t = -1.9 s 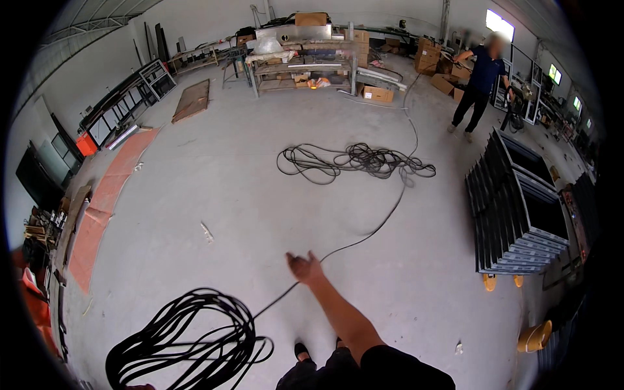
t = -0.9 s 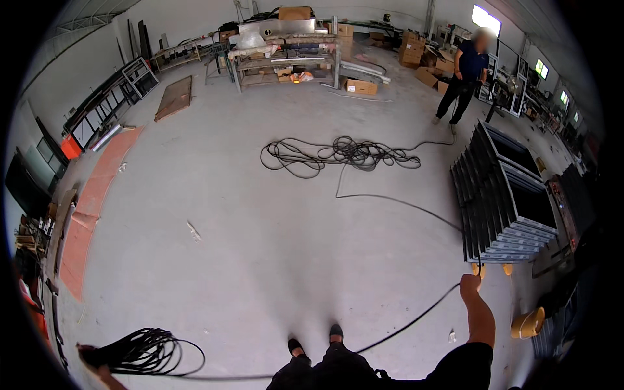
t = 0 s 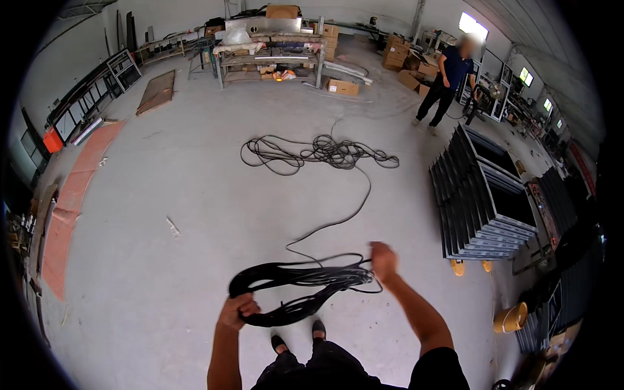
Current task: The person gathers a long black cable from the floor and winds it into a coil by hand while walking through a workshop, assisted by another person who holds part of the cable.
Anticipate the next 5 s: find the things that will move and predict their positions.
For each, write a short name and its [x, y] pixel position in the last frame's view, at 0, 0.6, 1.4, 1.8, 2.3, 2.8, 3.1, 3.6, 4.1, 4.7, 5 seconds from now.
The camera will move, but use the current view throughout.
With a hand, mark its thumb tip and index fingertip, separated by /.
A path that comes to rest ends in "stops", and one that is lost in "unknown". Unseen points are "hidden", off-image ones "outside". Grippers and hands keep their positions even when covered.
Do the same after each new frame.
long black cable coil: [293, 291] [171, 318] [284, 304] [188, 334] [229, 328] [318, 302] [288, 323] [172, 321] [249, 323] [309, 301] [217, 309]
left hand: [248, 295]/[241, 304] [195, 299]/[195, 305] [229, 324]/[221, 327] [184, 323]/[182, 328] [224, 322]/[226, 322] [307, 313]/[307, 319] [272, 320]/[266, 325] [147, 321]/[147, 327] [249, 321]/[253, 318] [275, 310]/[270, 309] [210, 324]/[206, 325]
right hand: [375, 252]/[373, 245] [396, 301]/[397, 301] [412, 238]/[409, 234] [510, 264]/[510, 266] [289, 341]/[284, 339] [314, 303]/[312, 293] [360, 278]/[357, 270] [497, 284]/[497, 285] [314, 335]/[308, 328] [429, 277]/[428, 276] [507, 286]/[507, 285]

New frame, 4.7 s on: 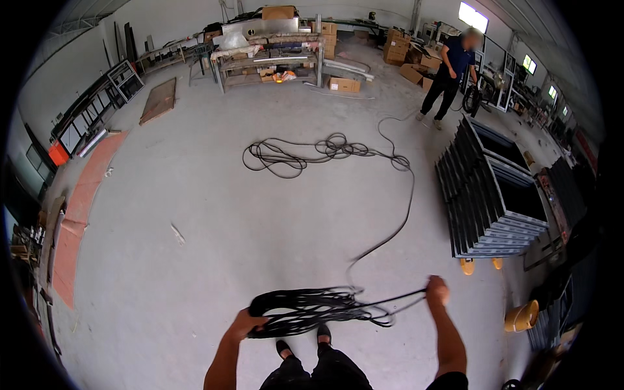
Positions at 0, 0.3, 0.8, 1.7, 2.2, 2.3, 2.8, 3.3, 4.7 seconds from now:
long black cable coil: [304, 310] [211, 318] [220, 335] [279, 326] [173, 333] [188, 331] [322, 301] [281, 320] [327, 299]
left hand: [268, 319]/[263, 319] [209, 331]/[205, 333] [241, 317]/[242, 320] [250, 318]/[248, 321] [170, 324]/[171, 329] [182, 320]/[182, 323] [301, 328]/[306, 323] [254, 323]/[251, 323] [305, 322]/[307, 319]
right hand: [432, 282]/[432, 282] [515, 291]/[516, 290] [335, 338]/[331, 333] [428, 291]/[426, 290] [483, 312]/[482, 312] [429, 315]/[429, 315] [310, 328]/[307, 323] [435, 292]/[434, 291] [316, 319]/[317, 314]

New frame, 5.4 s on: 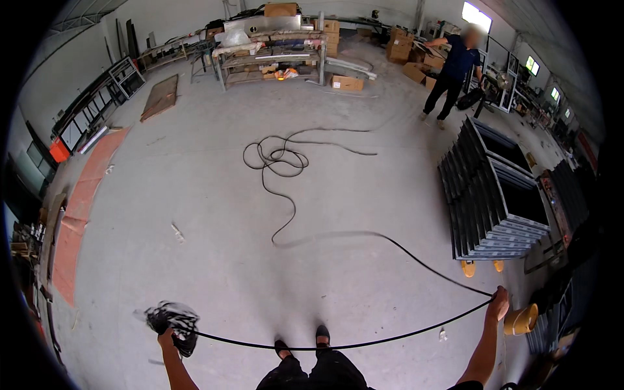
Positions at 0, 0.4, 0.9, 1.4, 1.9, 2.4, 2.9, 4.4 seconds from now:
long black cable coil: [175, 325] [207, 346] [314, 303] [279, 338] [227, 364] [157, 389] [341, 369] [253, 337]
left hand: [172, 328]/[171, 331] [190, 322]/[189, 324] [284, 308]/[290, 314] [282, 338]/[286, 344] outside outside/[148, 388] [140, 369]/[141, 363] [250, 340]/[248, 338]
right hand: [496, 294]/[497, 292] [431, 287]/[429, 281] [282, 340]/[283, 334] [278, 361]/[275, 355] [278, 316]/[294, 315] [232, 274]/[230, 281] [484, 238]/[480, 240] [303, 290]/[291, 296]

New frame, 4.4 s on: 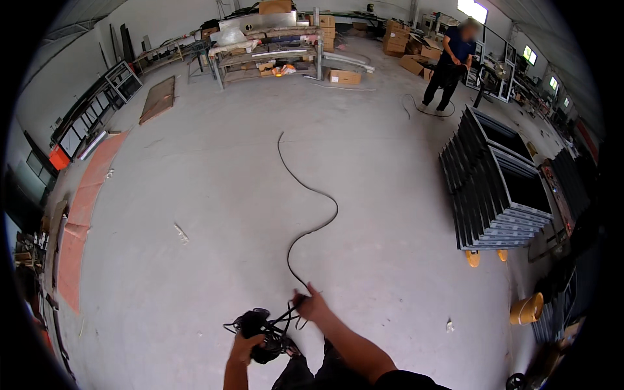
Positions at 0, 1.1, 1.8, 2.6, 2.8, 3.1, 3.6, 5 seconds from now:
long black cable coil: [261, 333] [277, 323] [293, 329] [182, 343] [188, 347] [242, 334] [333, 275] [400, 241]
left hand: [258, 337]/[256, 335] [250, 329]/[251, 324] [291, 326]/[292, 323] [152, 337]/[157, 343] [170, 326]/[173, 331] [221, 320]/[222, 321] [302, 272]/[309, 278] [435, 226]/[423, 222]
right hand: [310, 285]/[298, 291] [264, 317]/[257, 314] [310, 295]/[300, 298] [478, 279]/[474, 281] [426, 276]/[426, 278] [315, 302]/[312, 299] [305, 307]/[310, 303] [415, 259]/[410, 259]

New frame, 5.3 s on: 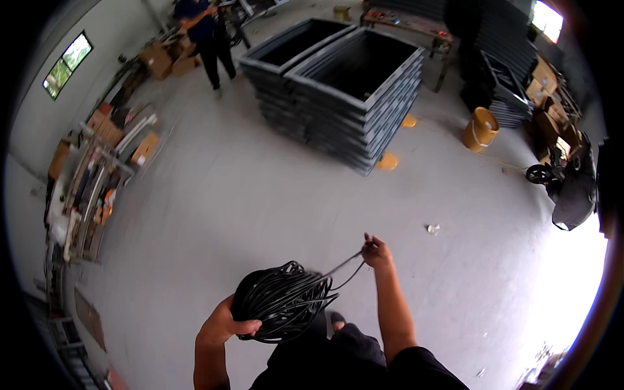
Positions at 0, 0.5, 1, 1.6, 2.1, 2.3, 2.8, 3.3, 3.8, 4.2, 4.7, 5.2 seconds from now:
long black cable coil: [281, 302] [284, 198] [419, 125] [490, 91] [494, 79] [498, 79] [498, 81] [497, 83] [495, 84] [488, 77] [480, 58] [473, 60]
left hand: [258, 321]/[258, 303] [285, 185]/[284, 183] [418, 95]/[412, 99] [492, 85]/[489, 88] [494, 74]/[491, 75] [497, 72]/[494, 73] [498, 75]/[496, 76] [498, 80]/[496, 81] [493, 81]/[492, 83] [478, 84]/[478, 86] [455, 84]/[455, 85] [445, 83]/[445, 84]
right hand: [374, 237]/[370, 237] [493, 265]/[490, 265] [525, 237]/[523, 235] [519, 120]/[519, 117] [515, 105]/[513, 106] [517, 106]/[514, 106] [517, 108]/[515, 109] [509, 101]/[510, 103] [506, 97]/[509, 100] [526, 92]/[525, 92] [554, 72]/[553, 70] [536, 60]/[535, 59]

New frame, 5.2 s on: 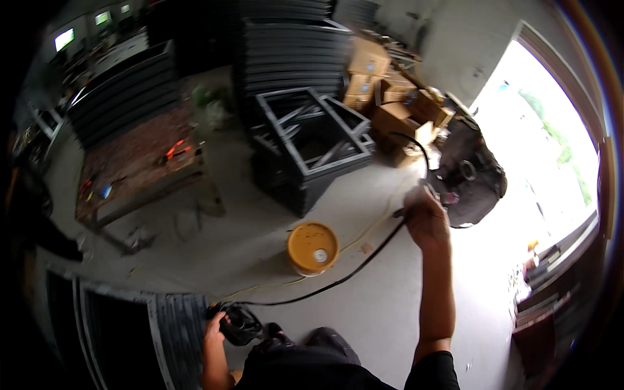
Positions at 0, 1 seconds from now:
long black cable coil: [239, 324] [232, 174]
left hand: [223, 312]/[224, 315] [197, 213]/[199, 214]
right hand: [426, 191]/[423, 183] [365, 125]/[360, 123]

